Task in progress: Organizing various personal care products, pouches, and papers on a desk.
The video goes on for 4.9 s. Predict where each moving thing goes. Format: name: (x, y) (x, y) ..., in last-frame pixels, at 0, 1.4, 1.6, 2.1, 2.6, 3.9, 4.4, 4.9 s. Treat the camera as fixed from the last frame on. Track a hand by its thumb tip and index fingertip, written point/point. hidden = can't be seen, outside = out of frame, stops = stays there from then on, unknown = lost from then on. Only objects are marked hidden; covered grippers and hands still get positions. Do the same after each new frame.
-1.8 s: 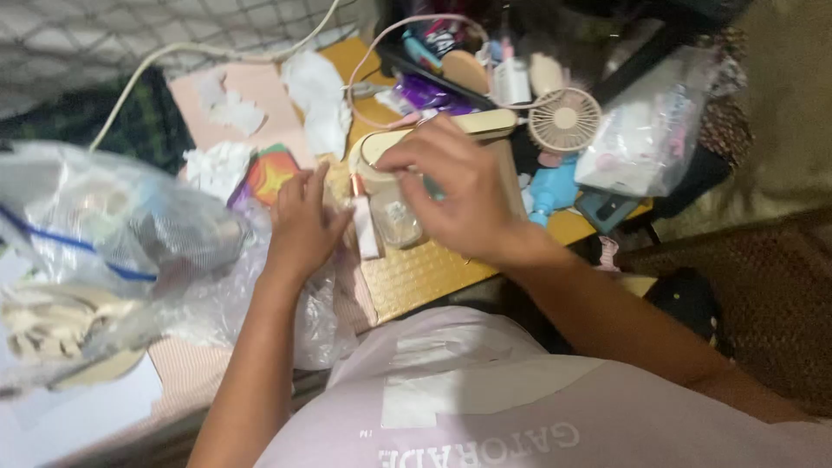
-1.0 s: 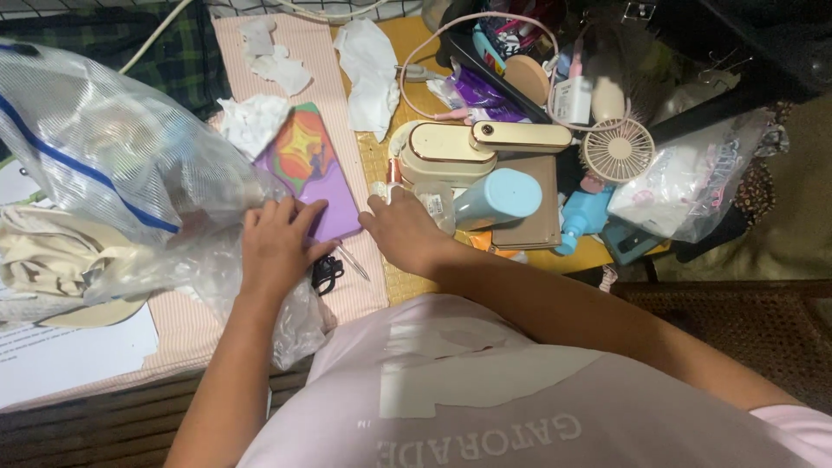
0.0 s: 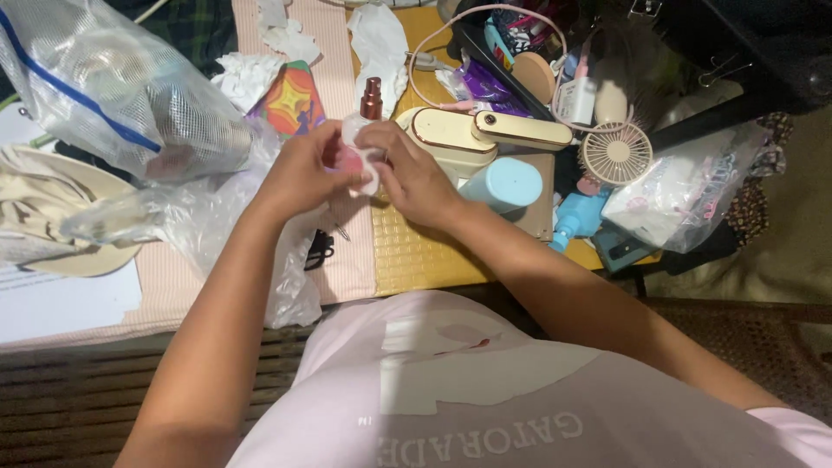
small pink perfume bottle: (360, 140) (409, 169) (409, 169) (409, 169) (409, 169) (410, 168) (394, 141) (421, 142)
tall light blue lidded case: (501, 187) (497, 196) (504, 193) (541, 168) (478, 30) (496, 36) stops
cream mini travel iron: (468, 135) (468, 135) (468, 135) (468, 135) (468, 135) (475, 140) (480, 145) (501, 106)
small clear plastic box: hidden (460, 195) (465, 200) (466, 199) (443, 210) (434, 217) stops
left hand: (364, 179)/(349, 148) (477, 218)/(485, 159) (475, 233)/(484, 174) (465, 239)/(490, 185) (436, 243)/(477, 199) (411, 177)/(410, 149) (394, 151)/(391, 118) (464, 174)/(460, 154)
right hand: (375, 166)/(364, 140) (507, 213)/(489, 165) (524, 217)/(507, 162) (546, 182)/(574, 97) (467, 39)/outside (501, 166)/(501, 113) (528, 170)/(544, 144) (545, 152)/(576, 128)

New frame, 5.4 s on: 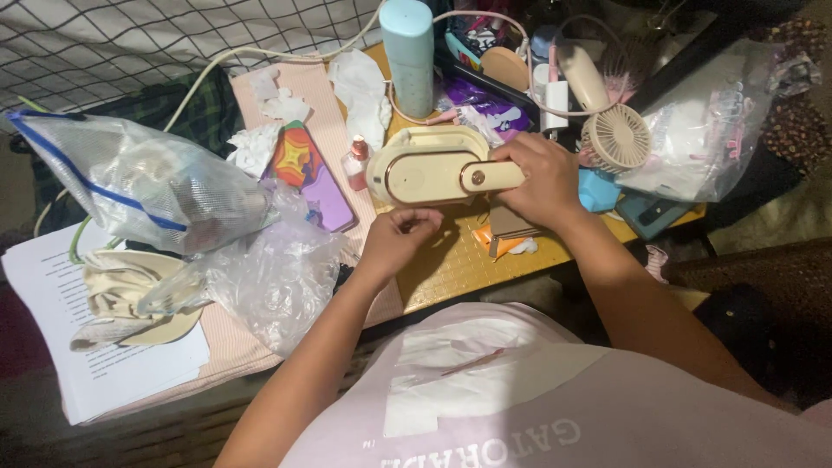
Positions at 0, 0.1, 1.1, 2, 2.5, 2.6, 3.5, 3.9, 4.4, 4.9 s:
cream mini travel iron: (437, 169) (436, 164) (442, 138) (456, 131) stops
small clear plastic box: hidden hidden (421, 223) (418, 207) hidden hidden hidden (391, 202) stops
taupe wallet: (512, 221) (512, 221) (512, 221) (512, 221) (512, 221) (512, 221) (512, 221) (535, 190) (499, 212) (474, 196)
crumpled white tissue: (468, 186) (468, 186) (468, 186) (444, 205) (433, 186) (420, 197) (429, 177) hidden hidden hidden
left hand: (434, 223)/(437, 219) (428, 218)/(431, 210) (424, 247)/(419, 191) (427, 228)/(419, 165) (419, 204)/(435, 179) (432, 195)/(432, 186) (450, 155)/(447, 183) (467, 162)/(465, 179) (500, 210)/(472, 224) (464, 208)/(450, 176)
right hand: (492, 184)/(497, 162) (493, 177)/(497, 155) (475, 145)/(481, 102) (448, 212)/(455, 193) (455, 199)/(450, 176) (453, 187)/(451, 177) (525, 190)/(521, 175) (532, 187)/(560, 161) (518, 253)/(521, 241) (519, 211)/(523, 191)

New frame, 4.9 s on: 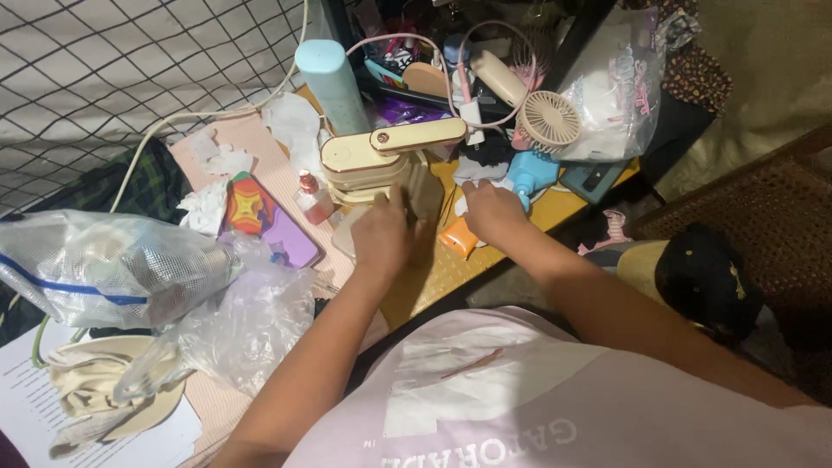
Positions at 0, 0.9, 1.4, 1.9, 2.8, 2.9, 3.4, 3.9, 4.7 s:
taupe wallet: (421, 208) (405, 225) stops
crumpled white tissue: hidden (399, 184) (393, 214) (375, 202) (306, 229) (297, 233) (268, 198) (279, 119) (266, 84)
metal tweezers: (449, 205) (449, 205) (449, 213) (449, 210) (294, 145) (266, 164) (276, 171) (267, 99) (261, 69)
left hand: (418, 221)/(397, 195) (387, 161)/(400, 174) (385, 168)/(396, 186) (369, 166)/(378, 167) (317, 195)/(330, 178) (296, 195)/(306, 178) (294, 180)/(272, 156) (291, 105)/(287, 108) (285, 62)/(295, 64)
right hand: (472, 212)/(471, 193) (452, 181)/(447, 171) (460, 212)/(454, 204) (457, 211)/(451, 201) (315, 159)/(316, 145) (291, 170)/(291, 158) (277, 165)/(281, 161) (312, 92)/(315, 43) (314, 30)/(334, 13)

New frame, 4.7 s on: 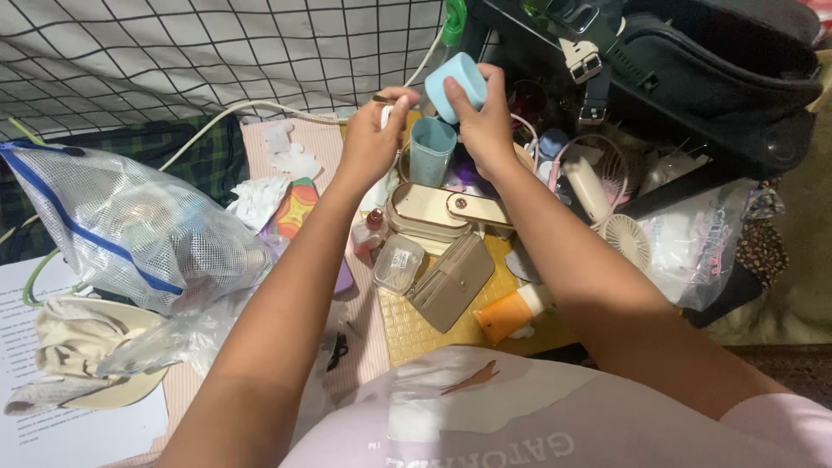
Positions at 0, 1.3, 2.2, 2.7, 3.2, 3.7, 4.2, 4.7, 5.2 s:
tall light blue lidded case: (432, 149) (427, 126) (473, 111) outside outside outside outside outside outside
crumpled white tissue: (386, 116) (404, 147) (416, 117) outside outside outside outside hidden hidden
left hand: (409, 100)/(413, 102) (432, 167)/(415, 121) (444, 148)/(437, 102) (655, 66)/outside outside outside outside outside outside
right hand: (448, 82)/(468, 69) (416, 145)/(426, 83) (448, 137)/(479, 58) (671, 20)/outside outside outside outside outside outside

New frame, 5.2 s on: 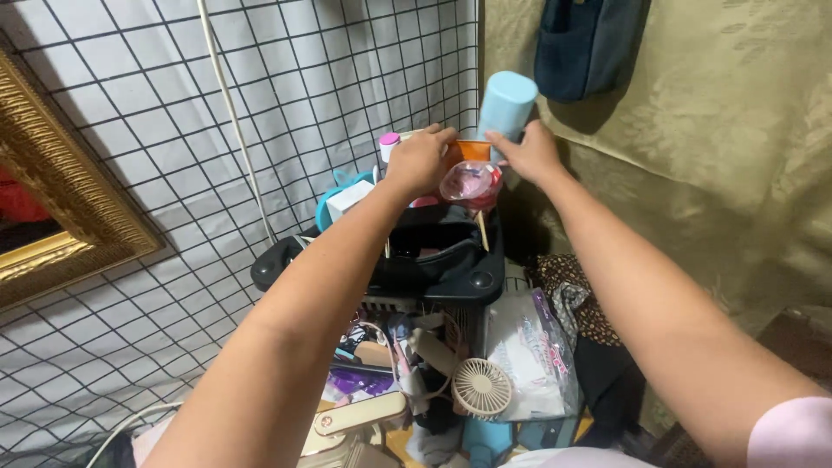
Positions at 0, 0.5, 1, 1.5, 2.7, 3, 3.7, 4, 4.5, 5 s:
tall light blue lidded case: (503, 114) (473, 128) (453, 126) (458, 131) hidden hidden hidden hidden hidden hidden
crumpled white tissue: hidden hidden (414, 151) (403, 188) (331, 415) (322, 452) outside (358, 466) (333, 466) (336, 463)
cream handheld fan: (476, 382) (476, 382) (476, 382) (476, 382) (476, 382) (476, 382) (481, 371) (400, 450) (371, 467) outside
blue pump bottle: (486, 441) (486, 441) (486, 441) (486, 441) (486, 441) (486, 441) (486, 441) (486, 441) (495, 408) (444, 413)
pink charging cable: (362, 306) (362, 306) (362, 306) (362, 306) (362, 306) (362, 306) (362, 306) (347, 322) (322, 345) (322, 345)
left hand: (452, 148)/(454, 140) (444, 139)/(443, 132) (423, 150)/(424, 123) (421, 171)/(421, 170) (319, 407)/(340, 409) (300, 430)/(321, 440) (338, 444)/(350, 453) (381, 446)/(388, 454) outside outside/(353, 458)
right hand: (488, 135)/(512, 137) (482, 155)/(481, 157) (472, 182)/(460, 188) (513, 183)/(508, 178) (323, 466)/(314, 457) (335, 461)/(332, 451) (476, 376)/(471, 355) (402, 448)/(410, 424) (483, 450)/(475, 458) (431, 418)/(430, 393)

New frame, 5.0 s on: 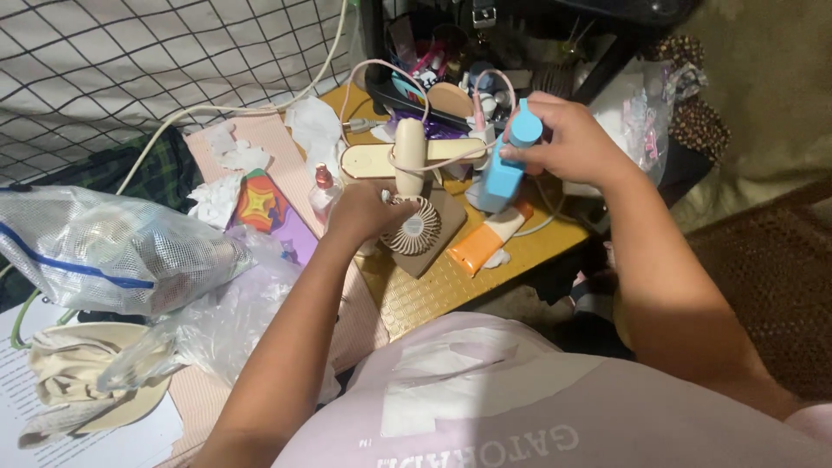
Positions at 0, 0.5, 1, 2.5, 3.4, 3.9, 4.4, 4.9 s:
crumpled white tissue: (386, 196) (366, 187) (339, 173) outside (402, 1) outside outside outside
cream handheld fan: (411, 212) (435, 289) stops
blue pump bottle: (507, 165) (421, 181) (376, 188) (365, 28) (453, 7) outside outside outside
left hand: (417, 209)/(402, 196) (441, 190)/(426, 152) (381, 158)/(373, 144) outside (465, 30)/outside outside outside outside
right hand: (505, 159)/(508, 135) (424, 164)/(428, 148) outside (384, 113)/(400, 9) outside outside outside outside

